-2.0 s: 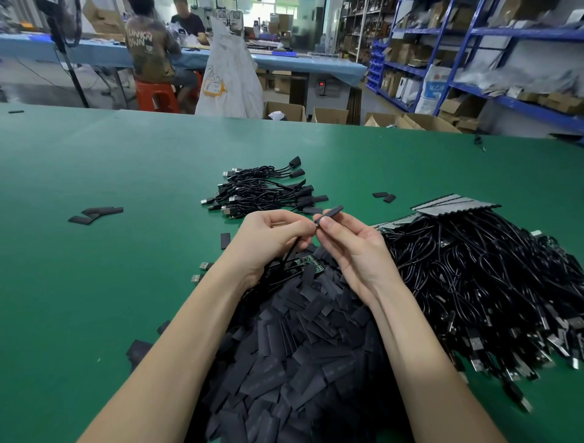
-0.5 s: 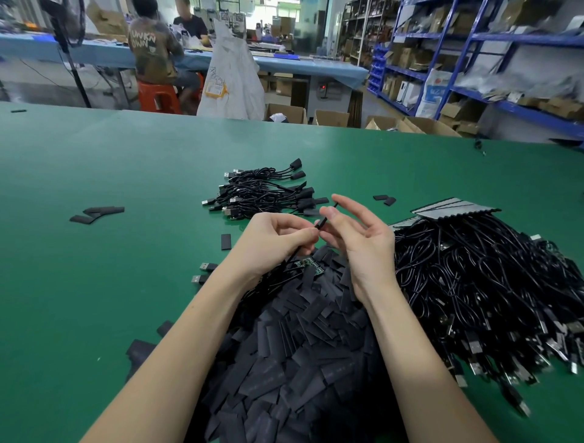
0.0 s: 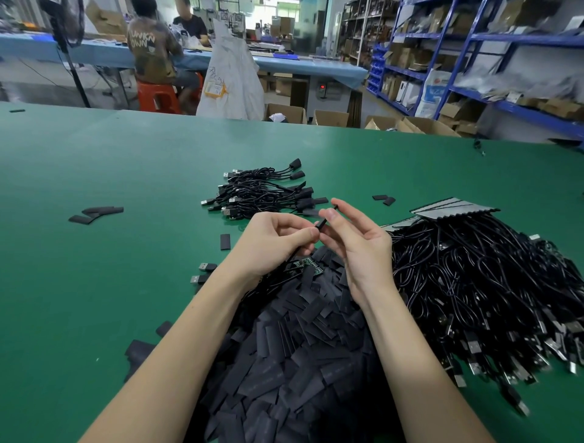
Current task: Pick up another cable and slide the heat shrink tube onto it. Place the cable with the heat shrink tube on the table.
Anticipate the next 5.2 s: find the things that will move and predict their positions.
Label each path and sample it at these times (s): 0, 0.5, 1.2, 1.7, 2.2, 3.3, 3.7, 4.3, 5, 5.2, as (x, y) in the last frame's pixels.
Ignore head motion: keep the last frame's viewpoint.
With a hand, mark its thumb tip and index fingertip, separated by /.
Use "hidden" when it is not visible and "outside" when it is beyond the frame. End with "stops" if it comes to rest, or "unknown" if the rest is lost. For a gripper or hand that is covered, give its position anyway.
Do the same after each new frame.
black USB cable with circuit board: (292, 255) (291, 255) (234, 234) (261, 212) hidden hidden hidden hidden hidden hidden
black heat shrink tube: (327, 217) (329, 217) (312, 214) stops
black USB cable with circuit board: hidden hidden (250, 275) (250, 275) (250, 275) (270, 263) (268, 265) (267, 268) stops
black USB cable with circuit board: hidden hidden (251, 282) (251, 282) (251, 282) (265, 278) (258, 283) (251, 282) hidden hidden
left hand: (313, 232)/(312, 236) (314, 233)/(312, 234) (296, 210)/(295, 217) (285, 200)/(291, 187) (290, 225)/(292, 227) (302, 235)/(306, 239) (302, 231)/(308, 232) (308, 242)/(305, 238) (301, 240)/(300, 236) (306, 244)/(303, 241)
right hand: (328, 212)/(330, 200) (328, 211)/(335, 197) (361, 211)/(332, 221) (358, 215)/(330, 225) (343, 215)/(329, 223) (308, 241)/(305, 236) (309, 236)/(308, 232) (313, 222)/(318, 221) (321, 261)/(321, 258) (323, 257)/(324, 256)

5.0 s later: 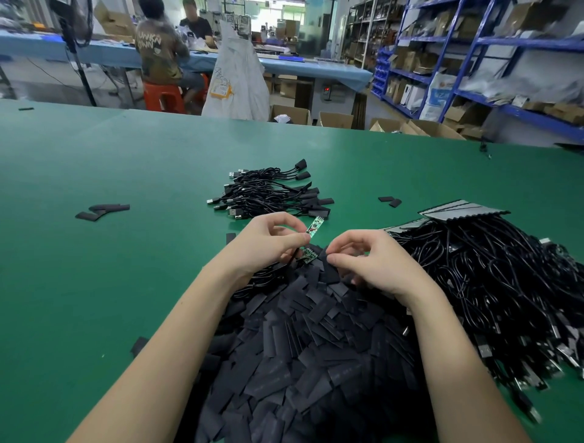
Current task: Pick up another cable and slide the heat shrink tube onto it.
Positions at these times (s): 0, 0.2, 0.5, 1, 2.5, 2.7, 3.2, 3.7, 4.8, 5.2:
black USB cable with circuit board: (272, 267) (273, 270) (274, 271) (276, 270) (283, 268) (284, 269) (289, 259) stops
black heat shrink tube: (329, 268) (330, 270) (328, 250) (323, 237) (352, 214) (348, 217) (332, 222) (331, 220) stops
left hand: (309, 239)/(307, 236) (313, 243)/(310, 240) (314, 243)/(313, 241) (315, 238)/(313, 236) (322, 242)/(325, 243) (321, 247)/(325, 246) (316, 238)/(317, 236) (314, 236)/(312, 233) (313, 232)/(314, 231) (316, 227)/(314, 230)
right hand: (328, 261)/(328, 258) (330, 257)/(331, 256) (333, 240)/(332, 241) (318, 234)/(324, 227) (352, 214)/(351, 206) (349, 218)/(347, 211) (331, 223)/(331, 217) (329, 219)/(330, 214) (328, 223)/(322, 216) (322, 220)/(323, 214)

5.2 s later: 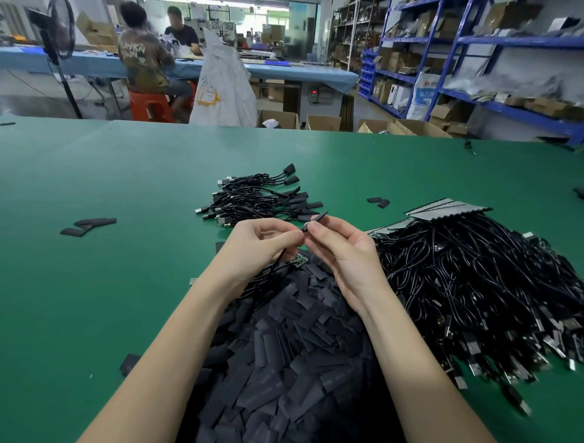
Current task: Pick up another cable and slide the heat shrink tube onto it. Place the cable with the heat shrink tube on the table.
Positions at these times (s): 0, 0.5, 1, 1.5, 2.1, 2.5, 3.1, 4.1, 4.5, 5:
black USB cable with circuit board: (276, 263) (277, 265) (276, 264) (272, 266) (255, 205) (254, 204) hidden hidden hidden hidden
black heat shrink tube: (316, 222) (315, 222) (316, 222) (324, 226) (323, 185) hidden hidden hidden hidden hidden
black USB cable with circuit board: hidden hidden hidden hidden (243, 280) (243, 280) (205, 283) (269, 268) (268, 271) (268, 279)
black USB cable with circuit board: hidden hidden hidden hidden (245, 287) (245, 287) (203, 289) (263, 281) (258, 288) (251, 289)
left hand: (303, 234)/(302, 237) (303, 235)/(304, 241) (301, 236)/(303, 243) (296, 243)/(298, 251) (291, 171)/(295, 178) (279, 193)/(275, 183) (293, 257)/(291, 254) (299, 227)/(302, 235) (285, 213)/(290, 220) (306, 247)/(303, 242)
right hand: (309, 226)/(310, 220) (316, 220)/(320, 208) (314, 223)/(319, 209) (331, 216)/(335, 208) (352, 220)/(338, 221) (346, 221)/(331, 223) (334, 228)/(324, 227) (298, 240)/(297, 238) (293, 237)/(292, 233) (308, 231)/(306, 231)

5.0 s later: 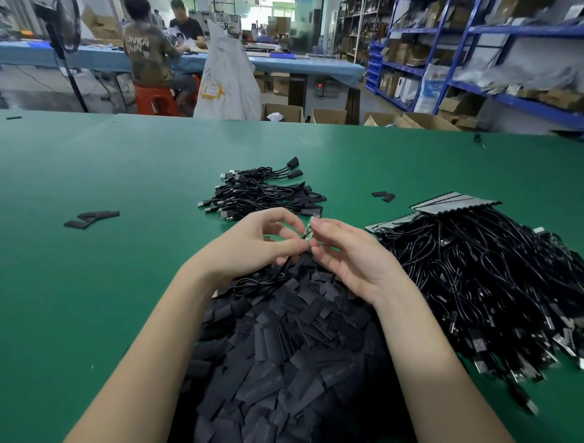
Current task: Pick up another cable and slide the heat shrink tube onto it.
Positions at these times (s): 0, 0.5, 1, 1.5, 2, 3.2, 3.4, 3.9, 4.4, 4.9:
black USB cable with circuit board: (269, 272) (261, 267) (262, 269) (278, 259) (276, 259) (277, 258) (275, 259) (281, 259) (278, 262) (276, 265)
black heat shrink tube: hidden hidden (333, 232) (326, 220) (337, 211) (326, 221) (326, 220) stops
left hand: (308, 241)/(305, 236) (294, 234)/(297, 230) (304, 235)/(304, 232) (309, 239)/(308, 234) (308, 238)/(310, 234) (309, 240)/(310, 234) (311, 234)/(307, 224) (315, 231)/(313, 227) stops
right hand: (310, 224)/(308, 224) (289, 299)/(293, 290) (333, 221)/(336, 223) (322, 225)/(328, 214) (338, 212)/(335, 203) (329, 221)/(324, 214) (326, 218)/(323, 212) (325, 216)/(325, 213) stops

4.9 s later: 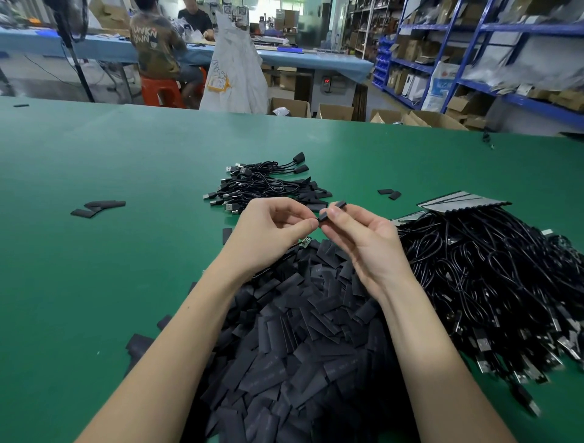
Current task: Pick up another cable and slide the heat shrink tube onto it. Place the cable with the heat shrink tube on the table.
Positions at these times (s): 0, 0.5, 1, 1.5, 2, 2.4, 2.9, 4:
black USB cable with circuit board: (281, 258) (278, 260) (278, 259) (278, 258) (266, 260) (260, 199) (264, 189) hidden
black heat shrink tube: (332, 211) (328, 209) (329, 210) (329, 209) (335, 204) (330, 152) hidden hidden
black USB cable with circuit board: hidden hidden hidden hidden (254, 267) (254, 267) (254, 267) (273, 250)
left hand: (318, 223)/(316, 224) (314, 222)/(314, 222) (314, 222)/(313, 224) (314, 220)/(314, 223) (303, 228)/(306, 231) (292, 166)/(295, 171) (275, 163)/(282, 166) (278, 245)/(287, 247)
right hand: (329, 210)/(328, 208) (326, 206)/(333, 188) (327, 207)/(331, 191) (324, 208)/(330, 191) (348, 191)/(345, 190) (369, 196)/(354, 200) (347, 212)/(332, 216) (327, 225)/(324, 223)

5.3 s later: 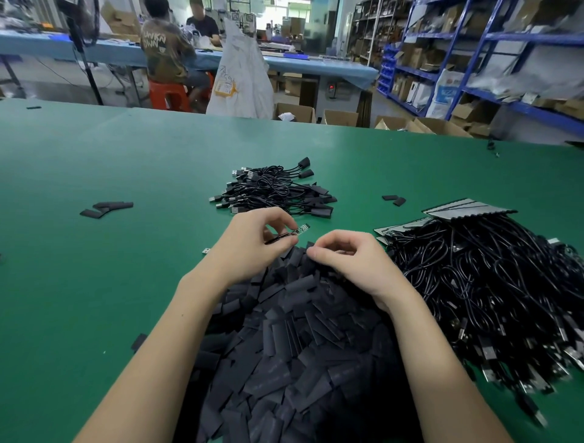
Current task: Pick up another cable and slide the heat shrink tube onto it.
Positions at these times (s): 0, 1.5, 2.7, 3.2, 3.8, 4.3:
black USB cable with circuit board: (272, 240) (282, 242) (275, 261) (274, 262) (280, 260) (285, 260)
black heat shrink tube: (311, 248) (338, 216) (332, 222) (330, 221) stops
left hand: (295, 237)/(297, 230) (311, 236)/(316, 230) (308, 237)/(309, 232) (310, 236)/(311, 231) (311, 231)/(310, 235) (313, 231)/(314, 238)
right hand: (306, 250)/(313, 253) (334, 221)/(331, 211) (328, 223)/(325, 219) (326, 225)/(322, 219) (324, 222)/(330, 200) (325, 222)/(328, 203)

